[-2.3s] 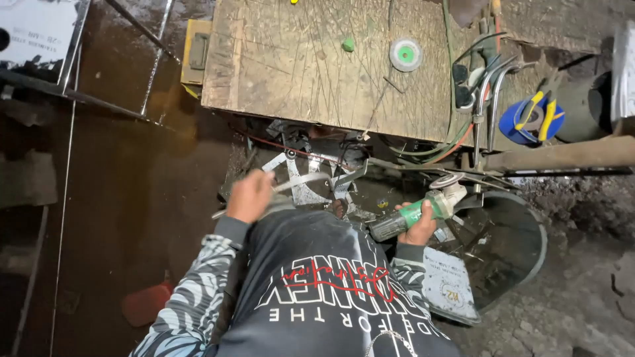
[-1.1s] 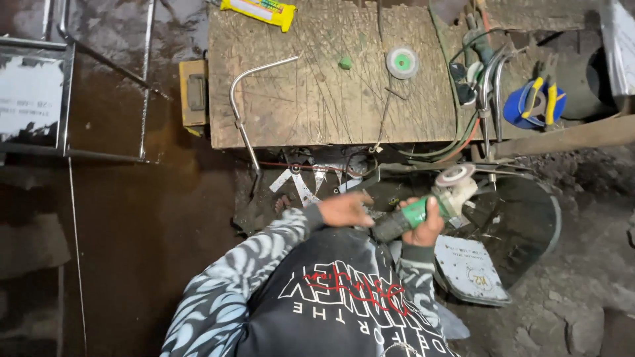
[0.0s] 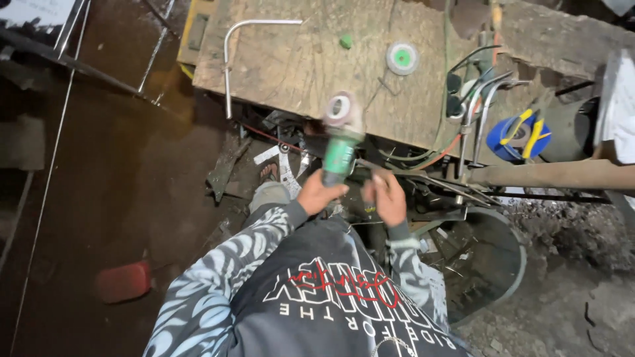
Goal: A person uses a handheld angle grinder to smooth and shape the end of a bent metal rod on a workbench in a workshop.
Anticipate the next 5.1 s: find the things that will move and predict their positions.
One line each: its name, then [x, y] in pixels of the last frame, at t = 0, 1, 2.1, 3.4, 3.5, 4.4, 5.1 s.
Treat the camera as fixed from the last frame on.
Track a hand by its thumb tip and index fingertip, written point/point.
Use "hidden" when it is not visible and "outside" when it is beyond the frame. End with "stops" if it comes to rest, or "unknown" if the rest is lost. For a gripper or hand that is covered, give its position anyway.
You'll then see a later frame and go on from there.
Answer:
bent metal rod: [228, 33] [228, 33] [228, 33] [228, 33] [228, 33] [232, 31] [236, 21]
green angle grinder: [340, 151] [298, 100] [321, 96] [316, 89] [316, 88] [316, 89] [313, 79]
reddish flap disc: [339, 107] [306, 63] [319, 73] [309, 57] [309, 57] [314, 62] [311, 53]
left hand: [348, 188]/[337, 179] [304, 128]/[287, 120] [187, 172]/[185, 175] [213, 218]/[211, 225] [211, 223]/[208, 227] [234, 110]/[235, 114] [224, 45]/[221, 39]
right hand: [377, 178]/[371, 175] [378, 151]/[388, 144] [310, 103]/[335, 93] [304, 96]/[328, 89] [304, 94]/[328, 89] [304, 95]/[326, 88] [300, 89]/[319, 82]

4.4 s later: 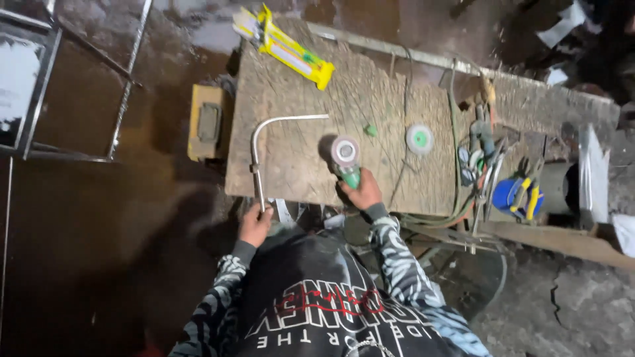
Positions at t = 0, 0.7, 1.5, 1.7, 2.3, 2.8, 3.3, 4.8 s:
green angle grinder: [350, 177] [350, 172] [351, 173] [351, 175] [350, 177] [377, 151] [386, 164] [380, 164]
reddish flap disc: [344, 151] [345, 148] [342, 151] [333, 167] [319, 174] [349, 125] [368, 145] [364, 149]
thin metal hex key: [410, 169] [410, 169] [410, 169] [410, 169] [413, 161] [389, 143] [396, 146] hidden
left hand: [271, 208]/[270, 210] [263, 156]/[256, 148] [329, 171]/[319, 150] [353, 168]/[336, 140] [330, 173]/[323, 164] [356, 125]/[347, 117] [378, 149]/[389, 124] [364, 122]/[360, 108]
right hand: [340, 185]/[357, 173] [340, 185]/[354, 172] [346, 185]/[356, 170] [339, 184]/[349, 163] [416, 167]/[420, 166] [384, 139]/[381, 139] [404, 137]/[398, 140] [378, 166]/[386, 140]

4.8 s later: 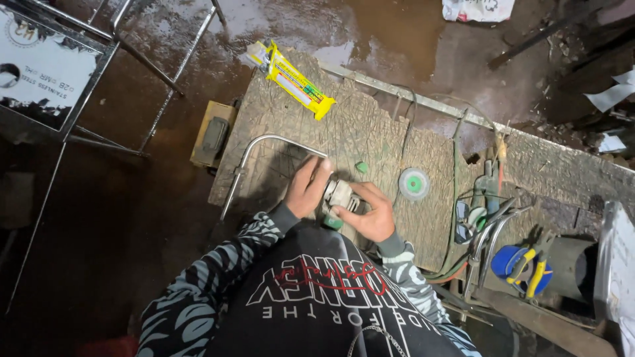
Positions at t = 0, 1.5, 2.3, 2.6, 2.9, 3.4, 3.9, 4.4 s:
green angle grinder: [336, 206] [333, 214] [330, 196] [309, 193] [298, 197] [310, 179] [310, 177] [315, 175]
reddish flap disc: [322, 188] [306, 198] [309, 164] [281, 168] [287, 161] [300, 150] [305, 145] [309, 145]
left hand: [325, 163]/[328, 148] [346, 171]/[326, 182] [311, 163]/[311, 167] [285, 165]/[280, 181] [277, 169]/[276, 184] [298, 172]/[292, 158] [305, 157]/[293, 164] [308, 151]/[301, 147]
right hand: [334, 208]/[347, 183] [320, 222]/[336, 191] [372, 180]/[367, 171] [371, 189]/[371, 184] [318, 196]/[324, 177] [317, 189]/[324, 163] [312, 182]/[324, 160] [317, 183]/[328, 159]

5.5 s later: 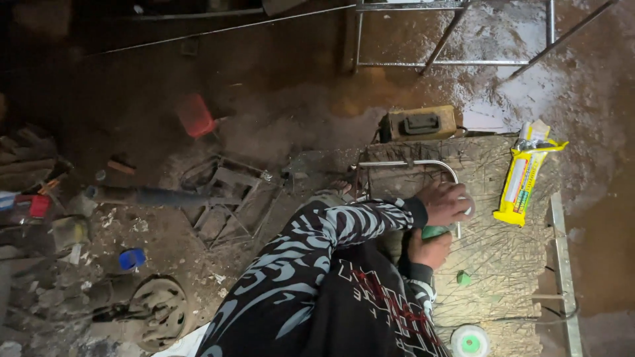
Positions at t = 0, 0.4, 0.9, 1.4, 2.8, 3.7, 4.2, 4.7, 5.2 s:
green angle grinder: [435, 230] [434, 228] [429, 228] [413, 206] [428, 223] [428, 223] [428, 223] [428, 223] [441, 214]
reddish flap disc: [464, 205] [459, 204] [453, 209] [433, 197] [435, 301] stops
grey polishing disc with green center: [469, 343] [469, 343] [469, 343] [469, 343] outside [442, 210] [460, 199] stops
left hand: [472, 217]/[464, 206] [461, 212]/[459, 207] [455, 211]/[458, 205] [443, 187]/[443, 188] [388, 272]/[380, 271] [410, 202]/[413, 201] [445, 211]/[478, 180] [440, 210]/[477, 186] [445, 206]/[478, 182]
right hand: [418, 230]/[449, 232] [416, 227]/[445, 229] [411, 223]/[438, 230] [403, 195]/[432, 201] outside [452, 222]/[453, 229] [470, 209]/[462, 212] [469, 206]/[463, 211] [432, 210]/[451, 217]

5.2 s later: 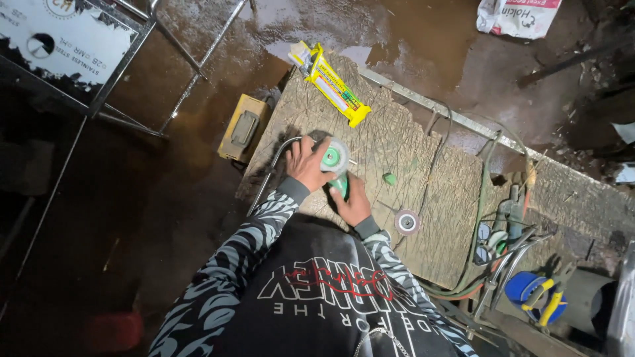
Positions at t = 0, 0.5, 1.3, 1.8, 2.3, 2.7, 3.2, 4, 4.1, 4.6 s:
left hand: [334, 177]/[327, 139] [314, 152]/[317, 129] [332, 157]/[324, 156] [330, 162]/[336, 159] [332, 156]/[333, 154] [327, 155]/[328, 150] [334, 160]/[332, 153] [335, 167]/[342, 158] [327, 166]/[336, 154] [322, 163]/[333, 153]

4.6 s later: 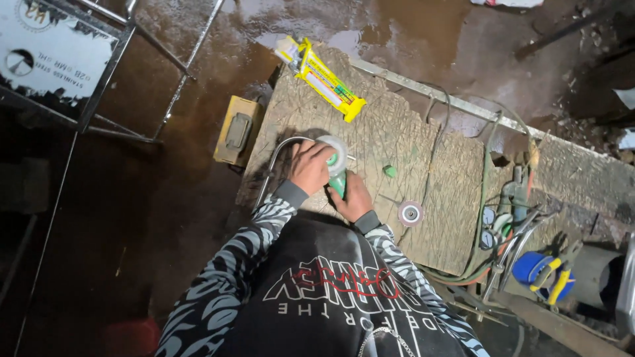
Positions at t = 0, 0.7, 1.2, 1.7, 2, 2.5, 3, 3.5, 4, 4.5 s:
green angle grinder: [337, 182] [336, 181] [346, 180] [352, 193] [363, 195] [382, 206] [394, 208] [400, 206] [387, 220] [383, 227]
grey polishing disc with green center: [331, 156] [329, 155] [327, 155] [348, 143] [360, 149] [379, 166] [392, 178] [403, 178] [406, 187] [404, 199]
thin metal hex key: [392, 199] [392, 199] [392, 199] [387, 198] [413, 206] [421, 202] [432, 202] hidden hidden hidden
left hand: [324, 164]/[335, 153] [322, 165]/[331, 159] [357, 190]/[340, 164] [364, 204]/[370, 185] [374, 207]/[384, 184] [402, 225]/[397, 184] [410, 231]/[401, 185] [405, 225]/[390, 195] [401, 223]/[399, 182] [405, 231]/[431, 180]
right hand: [327, 190]/[344, 170] [325, 189]/[343, 168] [338, 185]/[353, 168] [395, 206]/[398, 203] [433, 211]/[424, 210] [441, 213]/[427, 205] [437, 202]/[432, 196] [411, 202]/[416, 185] [405, 202]/[415, 195] [397, 210]/[408, 192]

